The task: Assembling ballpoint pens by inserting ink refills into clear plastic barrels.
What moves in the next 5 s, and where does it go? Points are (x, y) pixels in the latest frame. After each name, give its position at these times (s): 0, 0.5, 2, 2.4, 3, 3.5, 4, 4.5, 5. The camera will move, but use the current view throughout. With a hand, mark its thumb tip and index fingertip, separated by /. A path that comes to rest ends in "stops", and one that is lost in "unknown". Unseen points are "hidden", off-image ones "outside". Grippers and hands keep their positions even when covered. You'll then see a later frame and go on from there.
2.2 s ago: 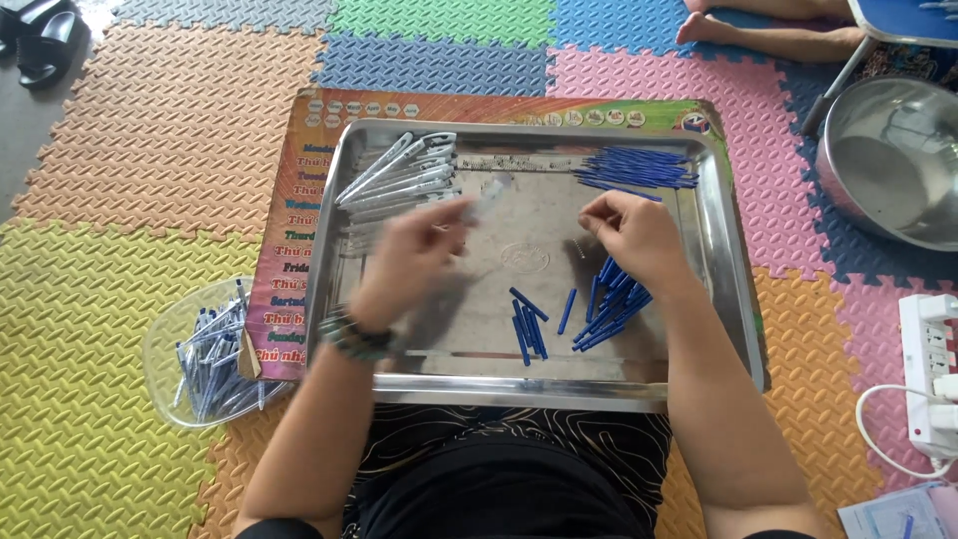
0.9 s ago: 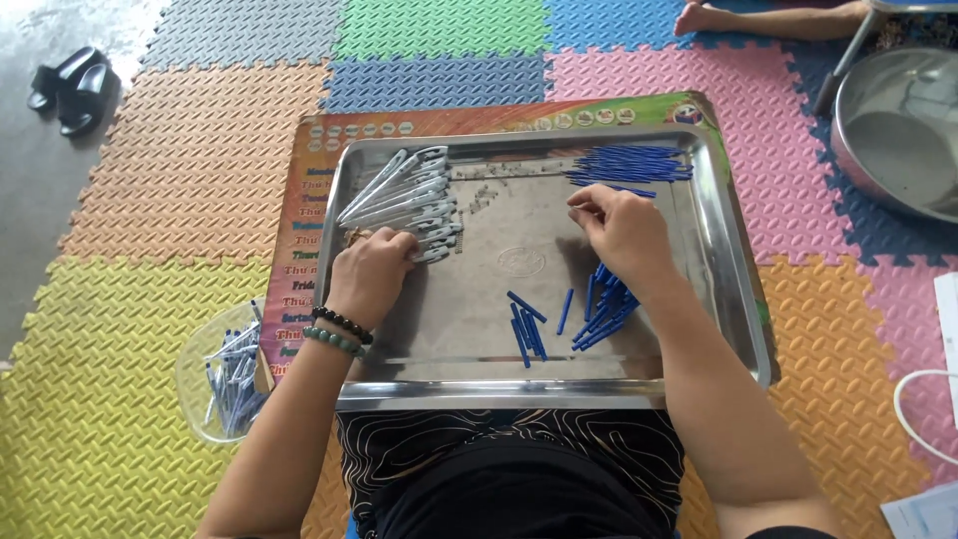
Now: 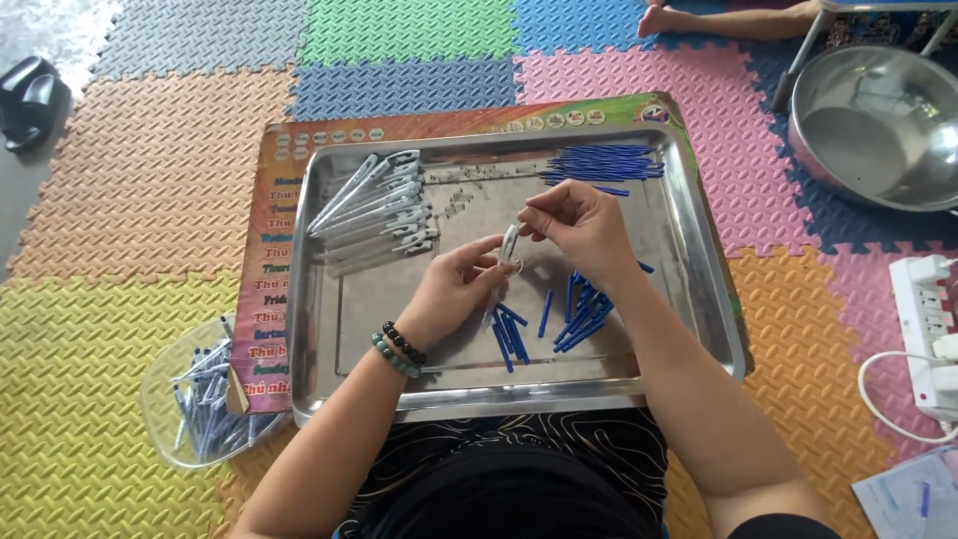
clear pen barrel with white clip: (500, 266) (496, 270) (480, 270) (478, 274) (479, 276) (484, 280) (452, 234) (460, 248) (464, 250)
thin blue ink refill: hidden hidden hidden hidden (538, 208) (517, 232) hidden hidden hidden
short blue plastic tube: (512, 314) (512, 314) (512, 314) (512, 314) (512, 314) (512, 314) (516, 289) (519, 262) (523, 234)
bunch of blue ink refills: (605, 163) (605, 163) (562, 204) (563, 207) (550, 211) stops
left hand: (504, 274)/(506, 238) (503, 272)/(503, 237) (484, 258)/(482, 232) (486, 264)/(485, 240) (490, 272)/(493, 246) (493, 279)/(497, 251) (449, 226)/(443, 199) (457, 241)/(419, 176) (462, 241)/(434, 179)
right hand: (525, 214)/(529, 208) (528, 212)/(523, 218) (577, 210)/(576, 200) (578, 207)/(583, 199) (551, 195)/(546, 194) (529, 214)/(519, 215) (495, 300)/(496, 296) (506, 265)/(508, 260) (516, 241)/(506, 227)

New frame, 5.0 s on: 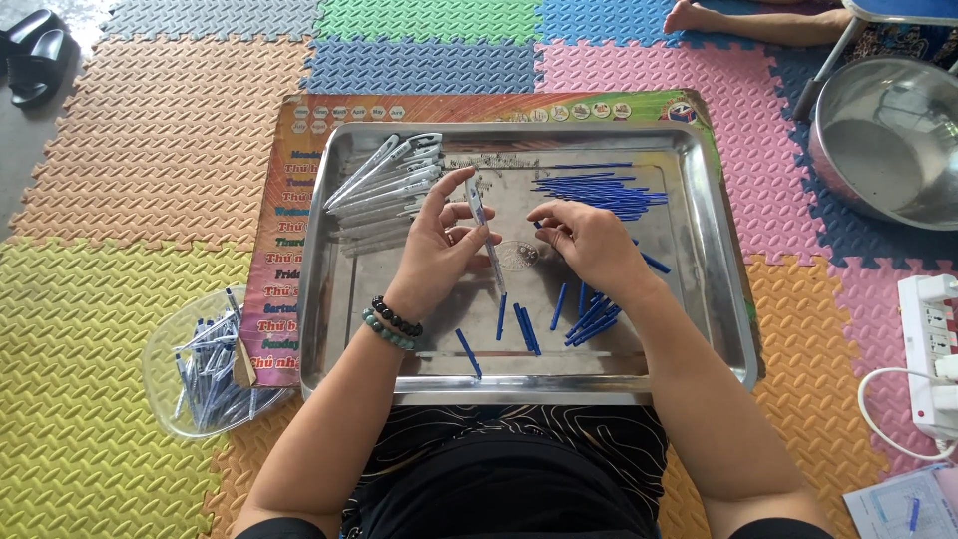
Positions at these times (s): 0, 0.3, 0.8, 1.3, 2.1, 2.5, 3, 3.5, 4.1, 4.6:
clear pen barrel with white clip: (486, 237) (496, 251) (507, 271) (504, 266) (486, 250) (484, 250) (486, 249) (488, 251) (490, 250) hidden
short blue plastic tube: (545, 225) (545, 221) (557, 204) (553, 208) (544, 219) hidden hidden hidden hidden hidden
left hand: (485, 227)/(462, 162) (503, 249)/(500, 203) (512, 277)/(523, 235) (510, 269)/(521, 232) (496, 253)/(514, 228) (495, 255)/(515, 232) (496, 254)/(515, 233) (498, 257)/(517, 235) (500, 259)/(519, 235) (407, 208)/(411, 169)
right hand: (538, 231)/(530, 216) (551, 212)/(546, 188) (568, 192)/(563, 172) (566, 194)/(564, 180) (555, 216)/(549, 206) (546, 223)/(540, 222) (542, 215)/(540, 229) (542, 210)/(546, 240) (544, 204)/(552, 245) (552, 193)/(550, 186)

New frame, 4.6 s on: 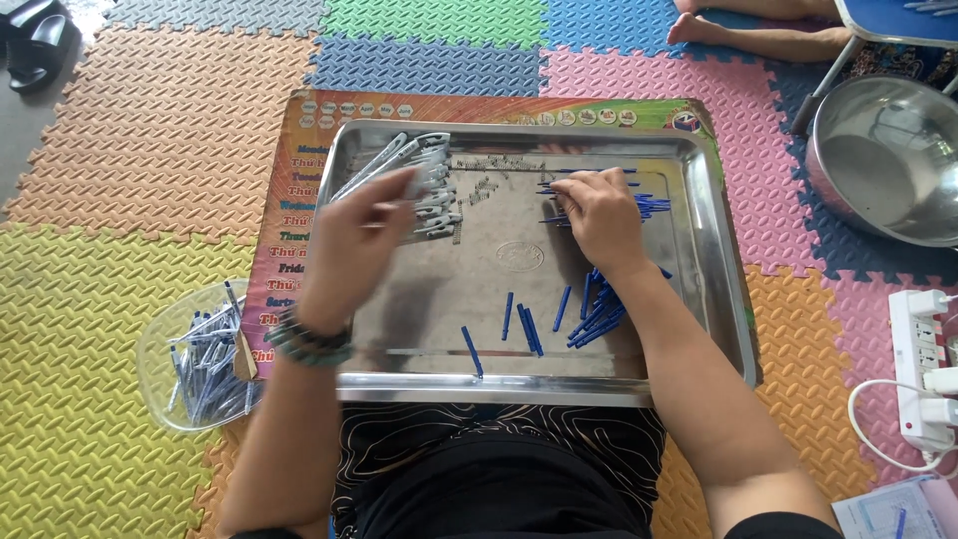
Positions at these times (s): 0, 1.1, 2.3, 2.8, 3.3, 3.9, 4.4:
clear pen barrel with white clip: hidden (354, 238) (519, 249) (515, 252) (504, 247) stops
thin blue ink refill: hidden hidden hidden hidden hidden (573, 166) (558, 193)
left hand: (412, 206)/(415, 167) (347, 237)/(360, 212) (519, 255)/(525, 231) (521, 259)/(521, 224) (511, 238)/(510, 207) (501, 235)/(508, 213) (501, 239)/(513, 217)
right hand: (555, 193)/(553, 186) (510, 226)/(510, 216) (550, 187)/(552, 179) (539, 204)/(539, 204) (584, 206)/(581, 202) (585, 173)/(585, 172) (577, 180)/(574, 175)

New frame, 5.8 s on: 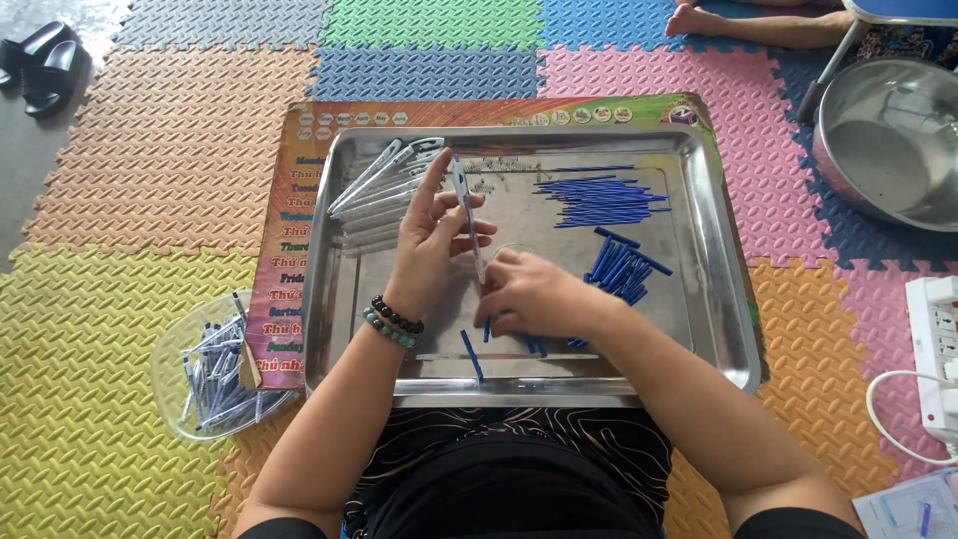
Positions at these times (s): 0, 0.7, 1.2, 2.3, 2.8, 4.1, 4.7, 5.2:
clear pen barrel with white clip: (469, 219) (471, 224) (480, 216) (470, 246) (472, 232) (465, 264) (467, 273) (380, 233)
thin blue ink refill: hidden hidden hidden (580, 197) (572, 207) (540, 284) stops
short blue plastic tube: (486, 325) (541, 233) (553, 209) (552, 256) stops
rectangular steel tray: (525, 262) (525, 262) (525, 262) (525, 262) (525, 262) (506, 275) stops
left hand: (458, 206)/(442, 152) (456, 210)/(435, 149) (472, 215)/(453, 156) (484, 231)/(494, 232) (474, 229)/(483, 240) (465, 231)/(462, 229) (470, 242)/(471, 236) (398, 241)/(394, 203)
right hand: (487, 334)/(477, 317) (538, 238)/(540, 231) (547, 210)/(539, 179) (627, 155)/(609, 171) (613, 151)/(598, 169) (704, 226)/(729, 195) (751, 144)/(746, 140) (716, 269)/(731, 263)

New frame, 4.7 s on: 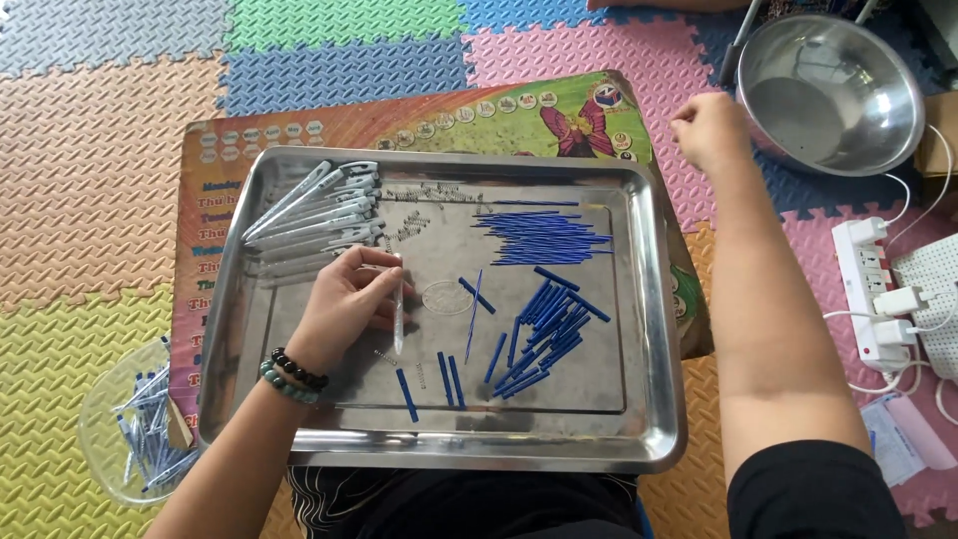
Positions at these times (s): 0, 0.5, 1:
clear pen barrel with white clip: (398, 307) (295, 276) (189, 287)
left hand: (396, 274)/(398, 265) (317, 282)/(307, 239) (201, 296)/(188, 286)
right hand: (679, 128)/(674, 123) (652, 271)/(668, 259) (653, 288)/(667, 258)

